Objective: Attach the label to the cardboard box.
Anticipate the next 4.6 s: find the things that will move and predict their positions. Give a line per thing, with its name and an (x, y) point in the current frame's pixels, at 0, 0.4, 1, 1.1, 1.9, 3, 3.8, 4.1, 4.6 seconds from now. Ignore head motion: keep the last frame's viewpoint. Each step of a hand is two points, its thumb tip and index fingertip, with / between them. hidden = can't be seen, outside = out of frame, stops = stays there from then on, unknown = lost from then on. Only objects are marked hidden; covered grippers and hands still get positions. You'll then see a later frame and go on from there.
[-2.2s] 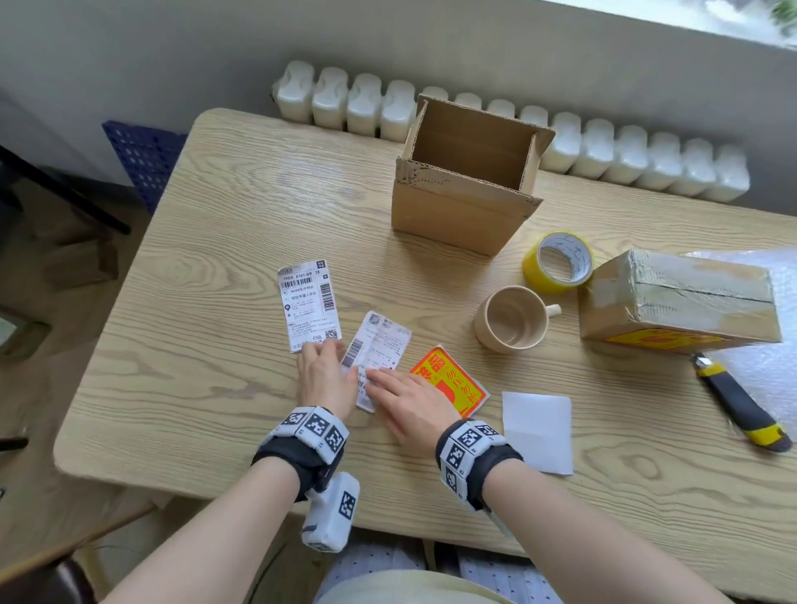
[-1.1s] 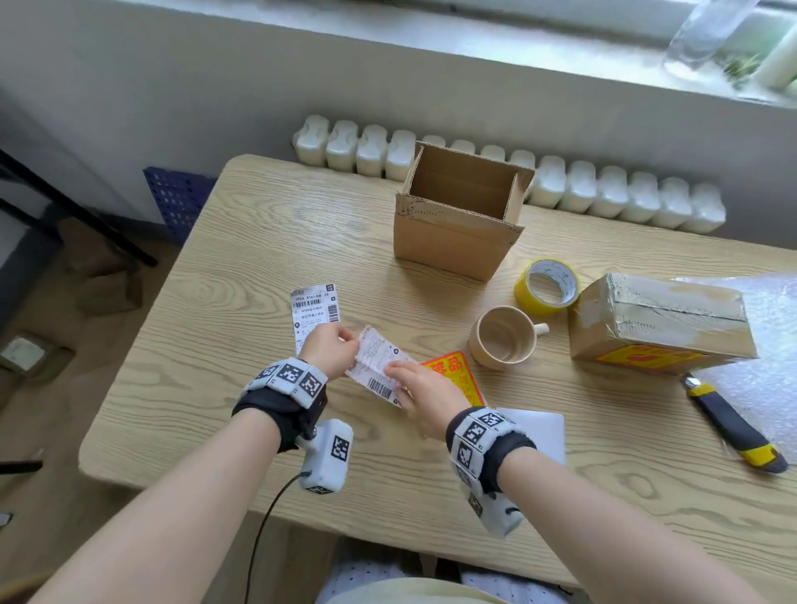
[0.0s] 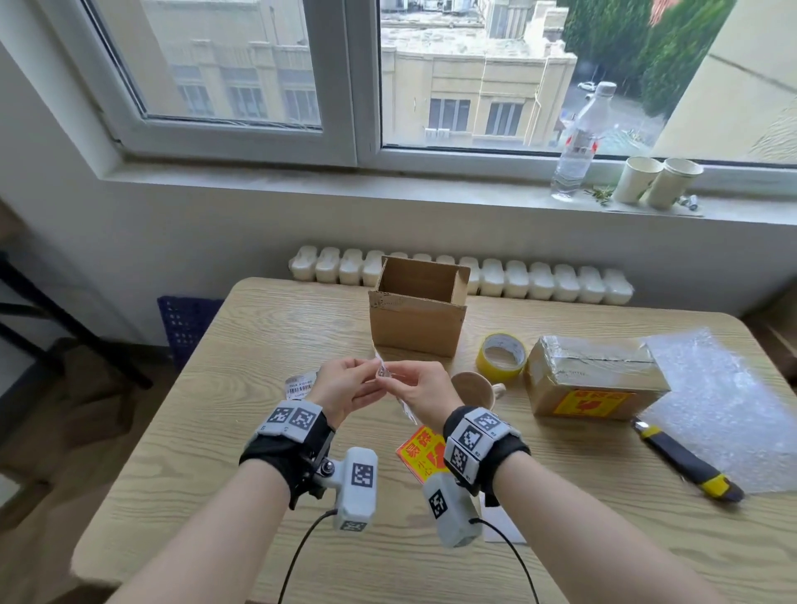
white shipping label: (389, 380) (398, 371) (427, 374) (434, 374) (462, 375) (577, 338) (602, 353) (599, 358) (597, 361)
translucent label backing paper: hidden hidden (390, 379) (388, 384) (375, 427) stops
left hand: (381, 360)/(381, 367) (396, 358)/(397, 367) (373, 388)/(372, 388) (365, 396)/(364, 395) (355, 417)/(343, 409) (553, 320)/(558, 326) (569, 347)/(567, 354) (567, 353)/(567, 360) (564, 355)/(562, 362)
right hand: (373, 376)/(369, 371) (396, 364)/(398, 369) (454, 364)/(450, 368) (465, 364)/(459, 367) (494, 357)/(490, 360) (594, 352)/(609, 341) (630, 348)/(639, 350) (626, 349)/(634, 351) (627, 352)/(631, 355)

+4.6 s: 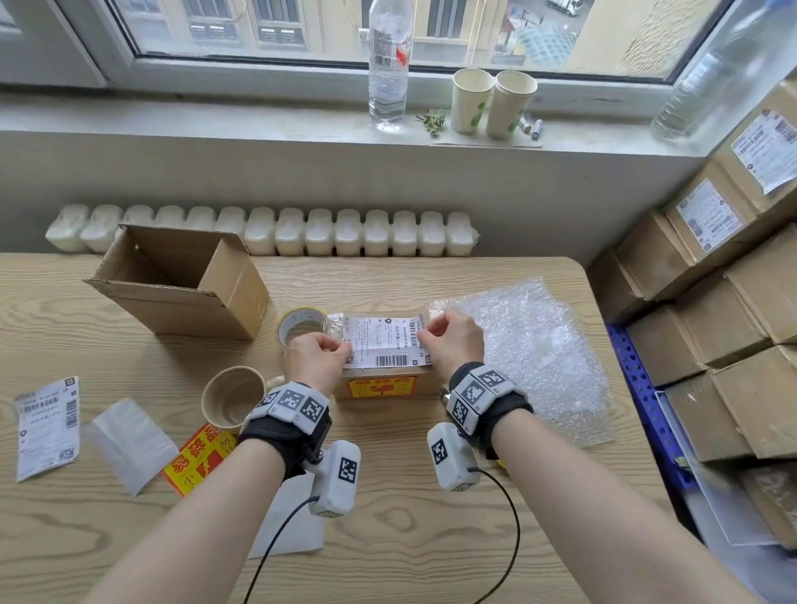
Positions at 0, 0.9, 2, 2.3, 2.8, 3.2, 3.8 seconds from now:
left hand: (348, 338)/(345, 347) (361, 351)/(357, 315) (320, 371)/(329, 338) (325, 367)/(330, 335) stops
right hand: (422, 327)/(427, 330) (390, 353)/(406, 315) (334, 412)/(341, 357) (360, 407)/(376, 354) (398, 368)/(423, 326) (331, 374)/(342, 330) (418, 352)/(431, 315)

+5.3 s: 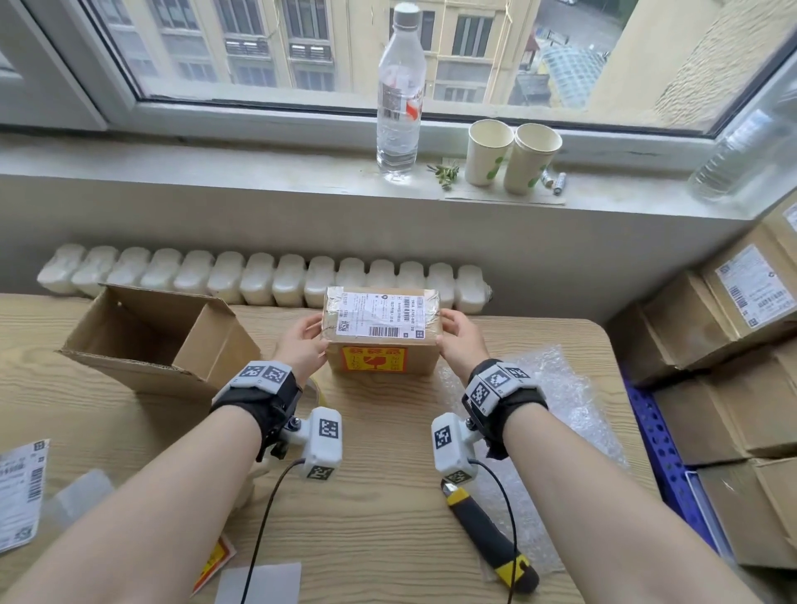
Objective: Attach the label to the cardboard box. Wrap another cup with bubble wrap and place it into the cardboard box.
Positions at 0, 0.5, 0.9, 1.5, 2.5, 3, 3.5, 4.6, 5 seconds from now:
open empty cardboard box: (159, 344) (159, 344) (159, 344) (153, 350) (174, 348) (365, 445) stops
left hand: (324, 344)/(326, 317) (304, 355)/(308, 339) (148, 367)/(157, 361) (61, 340)/(91, 324) (88, 363)/(66, 304) (303, 469)/(282, 412) (312, 476)/(295, 422) (500, 535)/(507, 516) (524, 581)/(515, 552)
right hand: (436, 336)/(437, 312) (401, 347)/(409, 346) (256, 367)/(278, 358) (165, 344)/(223, 331) (264, 363)/(243, 376) (469, 435)/(455, 462) (449, 448)/(435, 437) (584, 545)/(586, 532) (548, 561)/(546, 506)

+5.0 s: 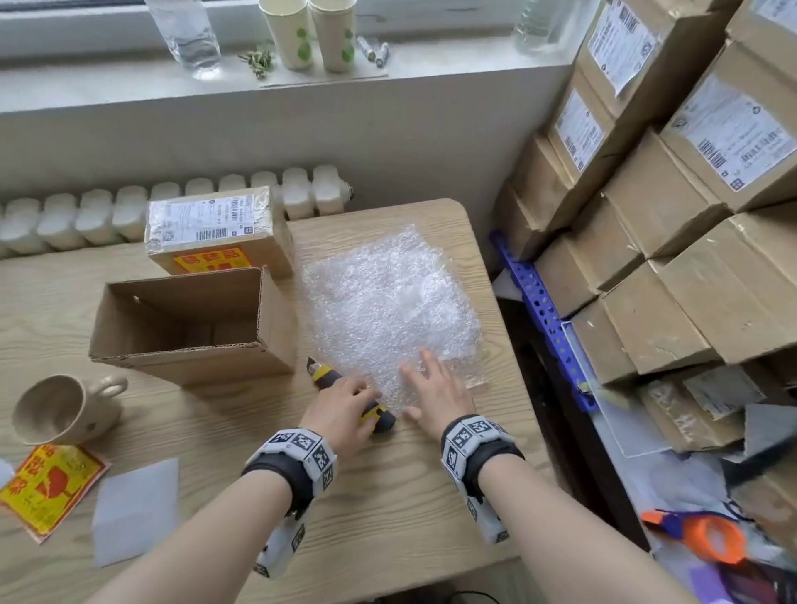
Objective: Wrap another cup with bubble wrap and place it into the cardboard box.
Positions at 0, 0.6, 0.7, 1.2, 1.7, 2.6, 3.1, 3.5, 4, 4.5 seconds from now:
beige mug: (62, 410) (62, 410) (62, 410) (62, 410) (62, 410) (67, 408) (91, 400) (73, 413) (121, 465) (129, 472)
bubble wrap sheet: (391, 318) (398, 319) (399, 317) (365, 365) (301, 434) (196, 449) (199, 460) (194, 457) (174, 489) (146, 498)
left hand: (377, 422)/(377, 405) (369, 444)/(370, 406) (382, 419)/(367, 403) (338, 382)/(338, 390) (293, 478)/(265, 481) (76, 445)/(17, 414) (95, 428)/(40, 391) (23, 428)/(55, 398) (105, 471)/(99, 461) (105, 477)/(104, 461)
right hand: (405, 405)/(403, 363) (438, 357)/(436, 355) (440, 353)/(441, 353) (401, 418)/(390, 402) (290, 456)/(307, 438) (212, 439)/(221, 447) (212, 441)/(219, 449) (210, 439)/(217, 445) (185, 456)/(185, 471) (131, 479)/(112, 494)

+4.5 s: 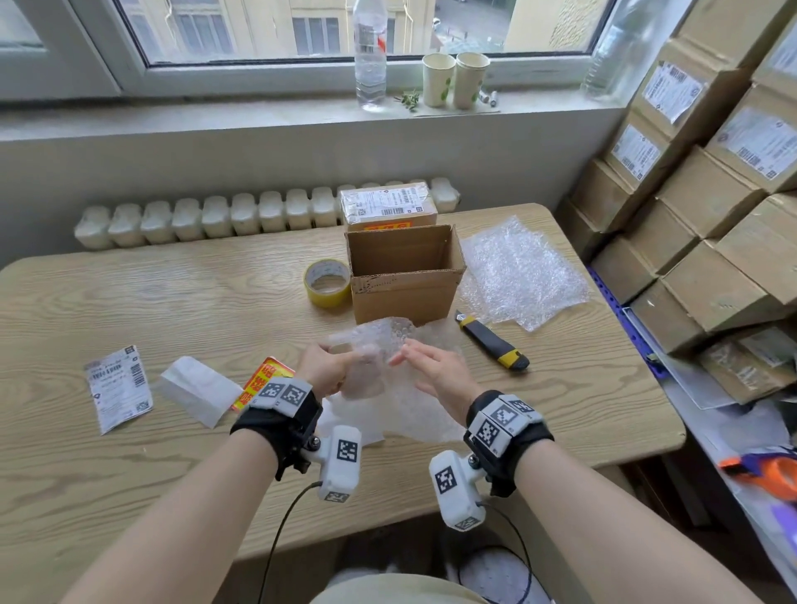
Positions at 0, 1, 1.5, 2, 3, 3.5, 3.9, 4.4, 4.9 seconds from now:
beige mug: (361, 371) (397, 367) (411, 366) (411, 364) (419, 373) (415, 363) (404, 367) (393, 384) (393, 378)
bubble wrap sheet: (396, 376) (408, 376) (410, 364) (401, 361) (394, 372) (395, 363) (395, 367) (393, 382) (391, 375)
left hand: (377, 353)/(352, 356) (374, 360)/(370, 372) (355, 351)/(359, 355) (345, 350)/(351, 351) (329, 364)/(350, 363) (335, 386)/(343, 376) (353, 372)/(339, 380) (350, 382)/(355, 383) (348, 361)/(352, 365)
right hand: (401, 351)/(394, 358) (386, 391)/(407, 335) (402, 391)/(413, 334) (418, 375)/(440, 336) (438, 363)/(432, 360) (425, 392)/(430, 368) (426, 361)/(432, 370) (412, 373)/(416, 376) (408, 370)/(412, 351)

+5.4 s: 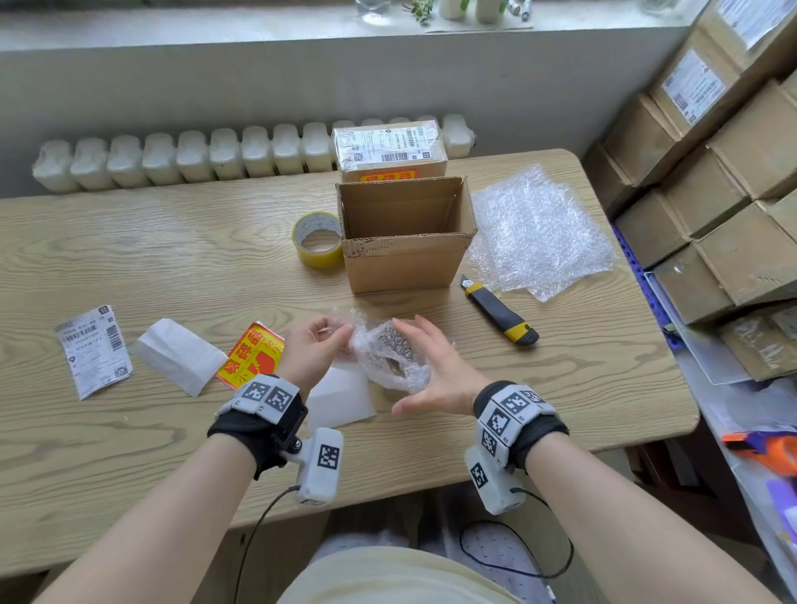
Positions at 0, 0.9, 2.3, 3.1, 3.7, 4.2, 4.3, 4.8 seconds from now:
beige mug: (394, 354) (394, 367) (414, 357) (396, 357) (401, 343) stops
bubble wrap sheet: (391, 351) (392, 360) (409, 352) (402, 352) (406, 338) (402, 339) stops
yellow tape roll: (319, 239) (319, 239) (319, 239) (319, 239) (319, 239) (319, 239) (318, 232) (317, 266)
left hand: (351, 326)/(350, 332) (370, 324)/(365, 333) (403, 366)/(419, 331) (375, 369)/(396, 345) (375, 341)/(380, 324) (300, 272)/(318, 239) (301, 267)/(318, 238) (315, 279)/(316, 270)
right hand: (392, 407)/(393, 324) (422, 363)/(427, 351) (403, 374)/(437, 350) (407, 391)/(404, 334) (424, 385)/(412, 332) (423, 384)/(414, 329) (423, 384)/(413, 330) (423, 384)/(408, 332)

